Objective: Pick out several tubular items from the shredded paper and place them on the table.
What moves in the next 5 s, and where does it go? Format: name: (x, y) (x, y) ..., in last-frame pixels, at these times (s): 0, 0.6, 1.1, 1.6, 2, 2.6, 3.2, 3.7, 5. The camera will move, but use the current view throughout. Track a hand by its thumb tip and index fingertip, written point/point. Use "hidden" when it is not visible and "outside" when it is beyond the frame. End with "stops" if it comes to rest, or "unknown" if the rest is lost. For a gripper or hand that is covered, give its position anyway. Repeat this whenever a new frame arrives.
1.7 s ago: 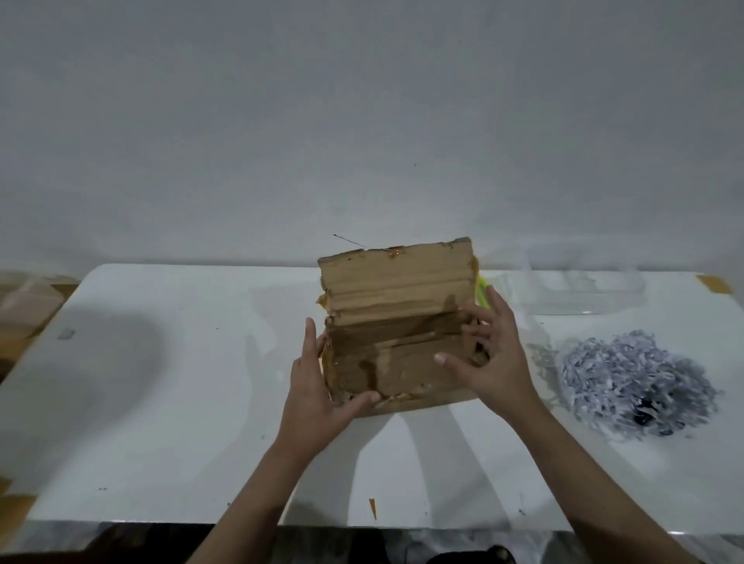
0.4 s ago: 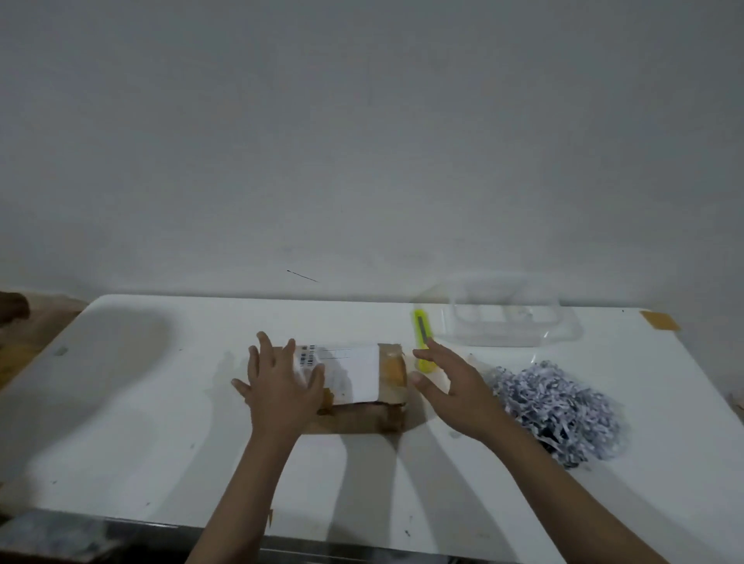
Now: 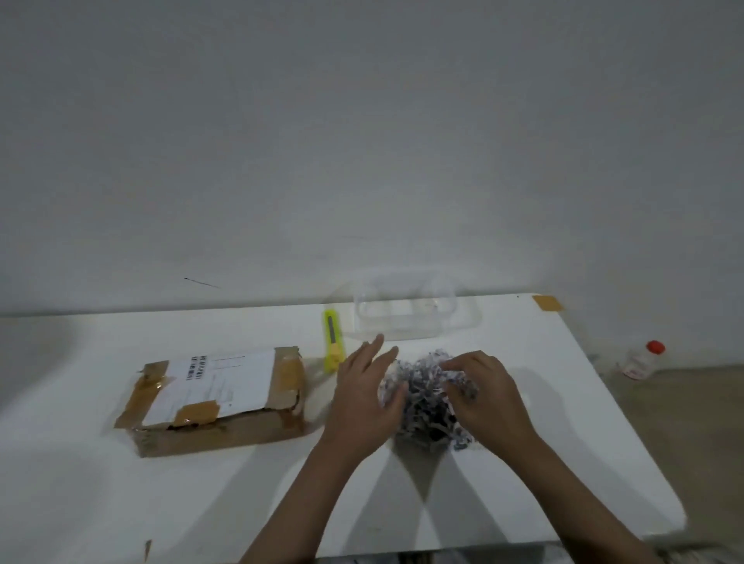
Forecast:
wrapped green and black tubes: hidden (437, 421) (428, 425) (441, 406) (460, 391) (470, 356) (509, 332) stops
wrapped green and brown tubes: hidden hidden hidden (437, 414) (437, 414) (437, 414) (437, 414) (434, 416) (493, 328)
left hand: (404, 379)/(398, 346) (403, 407)/(399, 373) (388, 407)/(382, 370) (386, 404)/(378, 369) (388, 404)/(379, 370) (388, 406)/(380, 372) (389, 406)/(380, 374) (399, 417)/(386, 372) (394, 422)/(384, 371)
right hand: (447, 386)/(440, 370) (492, 404)/(486, 383) (439, 438)/(426, 426) (442, 415)/(427, 396) (455, 397)/(451, 385) (496, 342)/(502, 329) (529, 348)/(533, 346) (439, 403)/(432, 400) (512, 322)/(516, 296)

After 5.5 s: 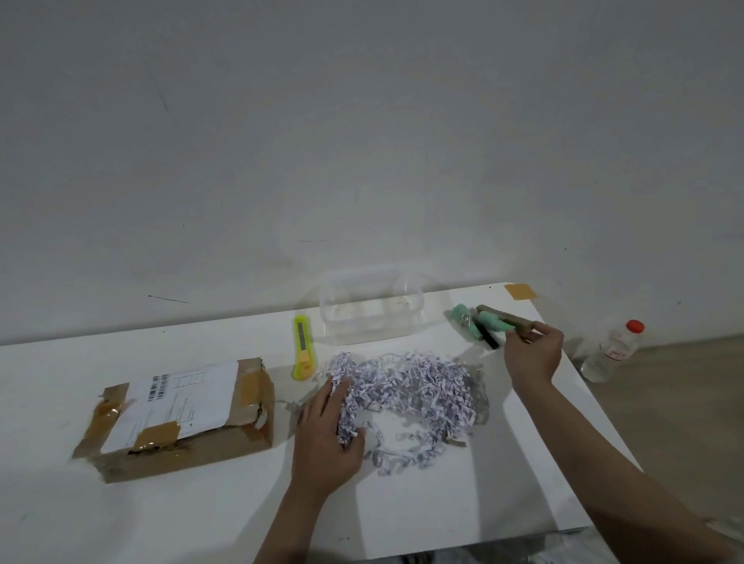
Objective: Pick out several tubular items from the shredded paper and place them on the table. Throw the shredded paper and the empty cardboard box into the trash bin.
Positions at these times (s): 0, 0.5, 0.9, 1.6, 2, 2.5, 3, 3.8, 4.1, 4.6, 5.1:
bunch of shredded paper: (401, 402) (401, 402) (396, 407) (396, 410) (402, 409) (396, 420) (398, 419) (390, 426) (395, 420) (393, 426) (422, 445)
left hand: (362, 424)/(350, 374) (372, 421)/(339, 373) (374, 391)/(350, 362) (362, 388)/(336, 360) (371, 381)/(345, 351) (393, 378)/(395, 359) (391, 383)/(399, 390) (388, 387)/(393, 370) (394, 393)/(394, 375) (395, 396)/(414, 385) (404, 418)/(414, 403)
right hand: (511, 329)/(531, 324) (460, 372)/(481, 344) (416, 388)/(420, 349) (406, 357)/(399, 338) (423, 437)/(443, 359) (379, 465)/(421, 362) (385, 455)/(404, 366) (405, 404)/(394, 371) (409, 405)/(413, 391) (400, 400)/(399, 375) (437, 427)/(425, 404)

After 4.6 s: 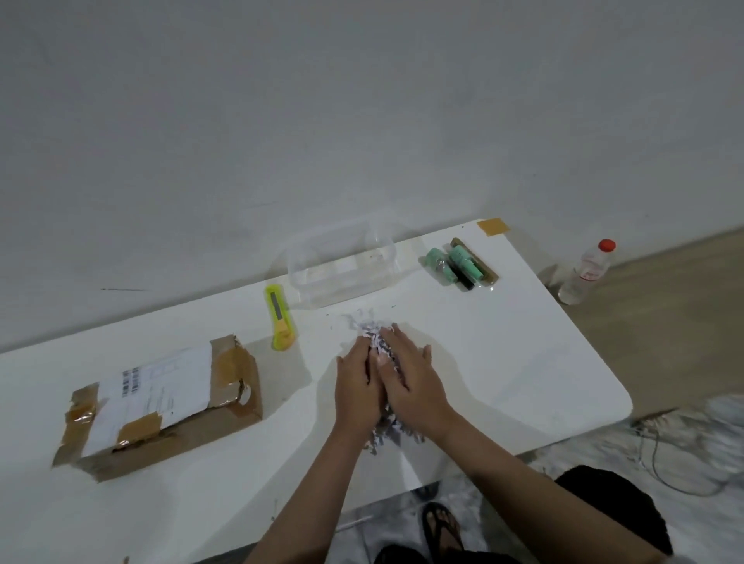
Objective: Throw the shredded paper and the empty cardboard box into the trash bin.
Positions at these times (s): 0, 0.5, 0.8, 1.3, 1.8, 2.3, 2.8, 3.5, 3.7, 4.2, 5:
bunch of shredded paper: (382, 378) (421, 384) (479, 384) (628, 472) (599, 538) (588, 536) stops
small paper scraps: hidden hidden hidden (454, 368) (454, 368) (454, 368) (454, 368) (424, 368) (416, 368) (451, 420) outside
left hand: (377, 350)/(394, 337) (388, 370)/(397, 354) (453, 382)/(465, 365) (740, 489)/outside outside outside (606, 455)/(589, 423) (369, 413)/(347, 376) (369, 412)/(348, 382) (417, 457)/(378, 430) (565, 429)/(530, 391)
right hand: (382, 353)/(379, 329) (421, 373)/(407, 353) (492, 393)/(480, 369) outside outside outside (682, 452)/(668, 440) (420, 367)/(426, 340) (432, 379)/(417, 368) (463, 420)/(450, 416) outside

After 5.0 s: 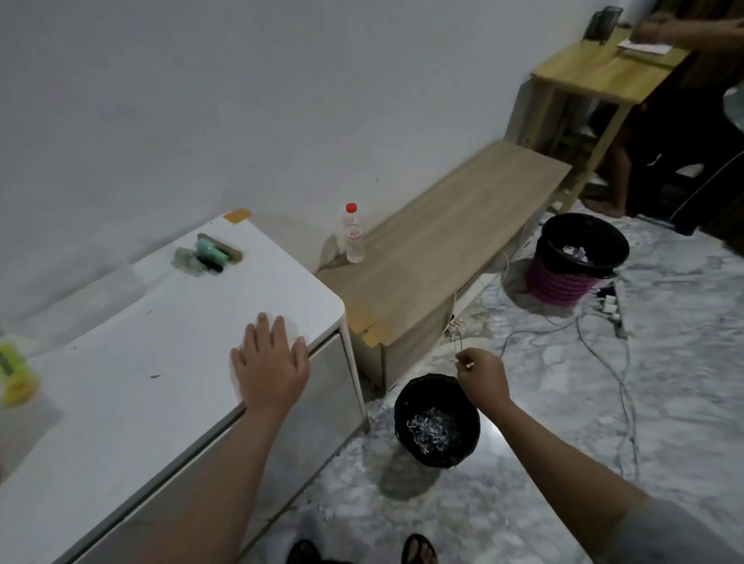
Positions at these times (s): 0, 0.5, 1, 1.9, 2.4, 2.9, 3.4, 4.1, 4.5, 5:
cardboard box with white label: outside outside outside outside (18, 461) (76, 400) (338, 318) (473, 385) (429, 415) (429, 415)
left hand: (300, 343)/(281, 329) (287, 365)/(279, 331) (266, 404)/(272, 370) outside outside outside (237, 343)/(216, 305) (470, 369)/(455, 348) (446, 340)/(427, 322) (277, 303)/(268, 285)
right hand: (460, 364)/(457, 358) (447, 368)/(442, 358) (362, 344)/(359, 336) outside outside outside (322, 343)/(341, 311) (523, 377)/(538, 351) (486, 365)/(493, 351) (313, 270)/(308, 262)

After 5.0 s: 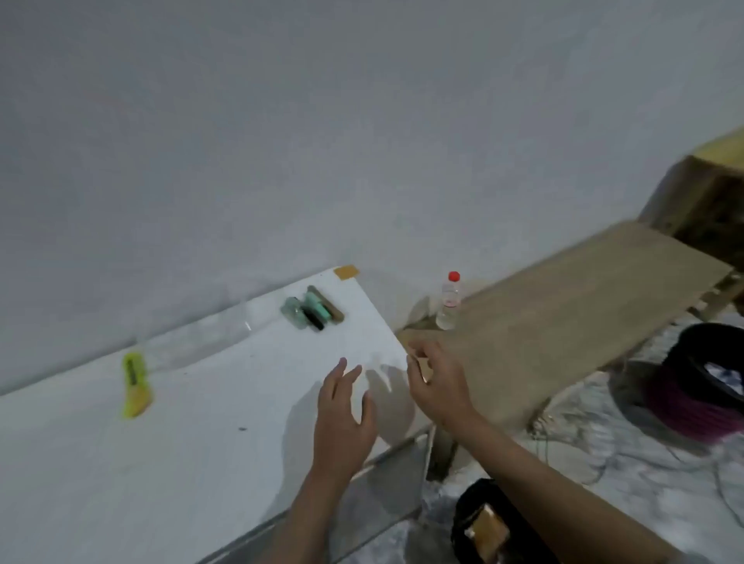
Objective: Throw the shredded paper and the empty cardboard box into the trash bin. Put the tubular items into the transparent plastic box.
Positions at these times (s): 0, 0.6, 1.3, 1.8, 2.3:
wrapped green and black tubes: (302, 314) (302, 314) (295, 315) (293, 308) (182, 314)
wrapped green and brown tubes: (323, 306) (323, 306) (311, 300) (308, 294) (190, 302)
left hand: (368, 390)/(362, 366) (176, 353)/(156, 335) (178, 333)/(160, 324) (176, 331)/(155, 320) (182, 340)/(135, 324)
right hand: (412, 361)/(407, 350) (286, 328)/(300, 300) (290, 333)/(296, 313) (286, 313)/(293, 297) (180, 320)/(176, 303)

